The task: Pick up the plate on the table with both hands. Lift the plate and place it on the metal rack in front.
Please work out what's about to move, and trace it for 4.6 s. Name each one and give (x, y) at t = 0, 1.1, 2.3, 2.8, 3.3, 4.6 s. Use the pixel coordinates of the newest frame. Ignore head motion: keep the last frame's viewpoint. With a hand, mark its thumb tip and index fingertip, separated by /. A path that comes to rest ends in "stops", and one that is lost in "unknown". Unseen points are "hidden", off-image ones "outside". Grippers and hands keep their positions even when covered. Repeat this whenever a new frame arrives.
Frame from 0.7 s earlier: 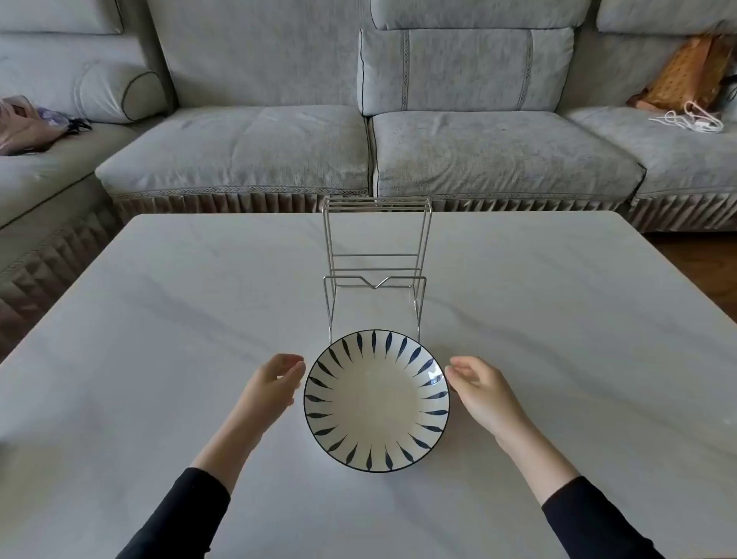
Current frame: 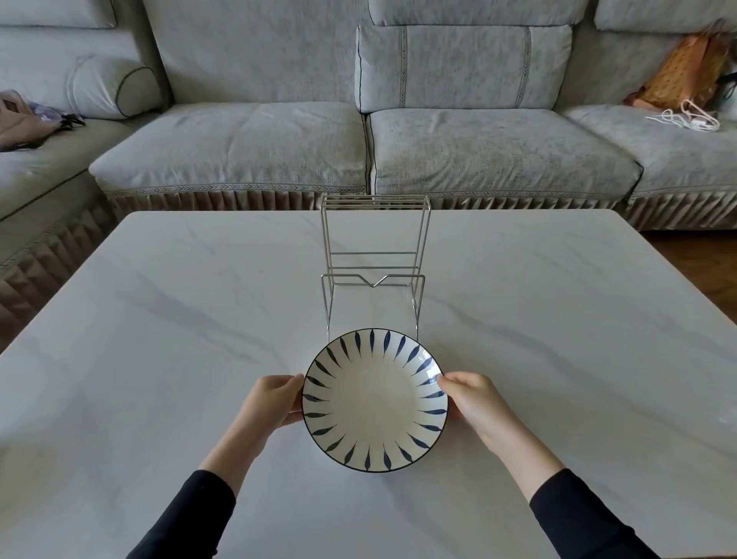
white plate with blue leaf pattern: (375, 400) (380, 391) (383, 308) (380, 251) (379, 204) (375, 236)
left hand: (299, 380)/(318, 393) (305, 380)/(320, 380) (293, 319)/(309, 305) (286, 264)/(298, 248) (282, 221)/(290, 207) (295, 249)/(307, 235)
right hand: (436, 376)/(449, 396) (458, 380)/(443, 381) (467, 314)/(460, 304) (469, 262)/(463, 248) (473, 215)/(467, 201) (452, 244)/(448, 235)

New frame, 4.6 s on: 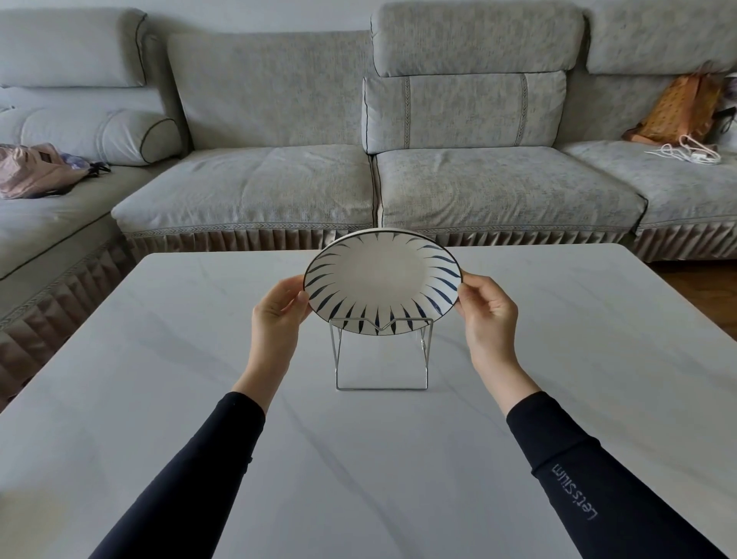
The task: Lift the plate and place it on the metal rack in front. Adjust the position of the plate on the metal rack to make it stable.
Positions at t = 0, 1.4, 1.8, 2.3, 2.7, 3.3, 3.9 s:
white plate with blue leaf pattern: (382, 281) (381, 315) (382, 318) (382, 323) stops
left hand: (305, 295)/(316, 282) (312, 320)/(325, 308) (315, 323)/(327, 311) (315, 328)/(328, 317) (316, 333)/(328, 321) (319, 336)/(329, 323) (312, 342)/(306, 330)
right hand: (459, 288)/(455, 280) (448, 321)/(441, 308) (448, 323)/(441, 309) (447, 326)/(439, 312) (447, 328)/(437, 313) (447, 328)/(438, 313) (457, 339)/(456, 326)

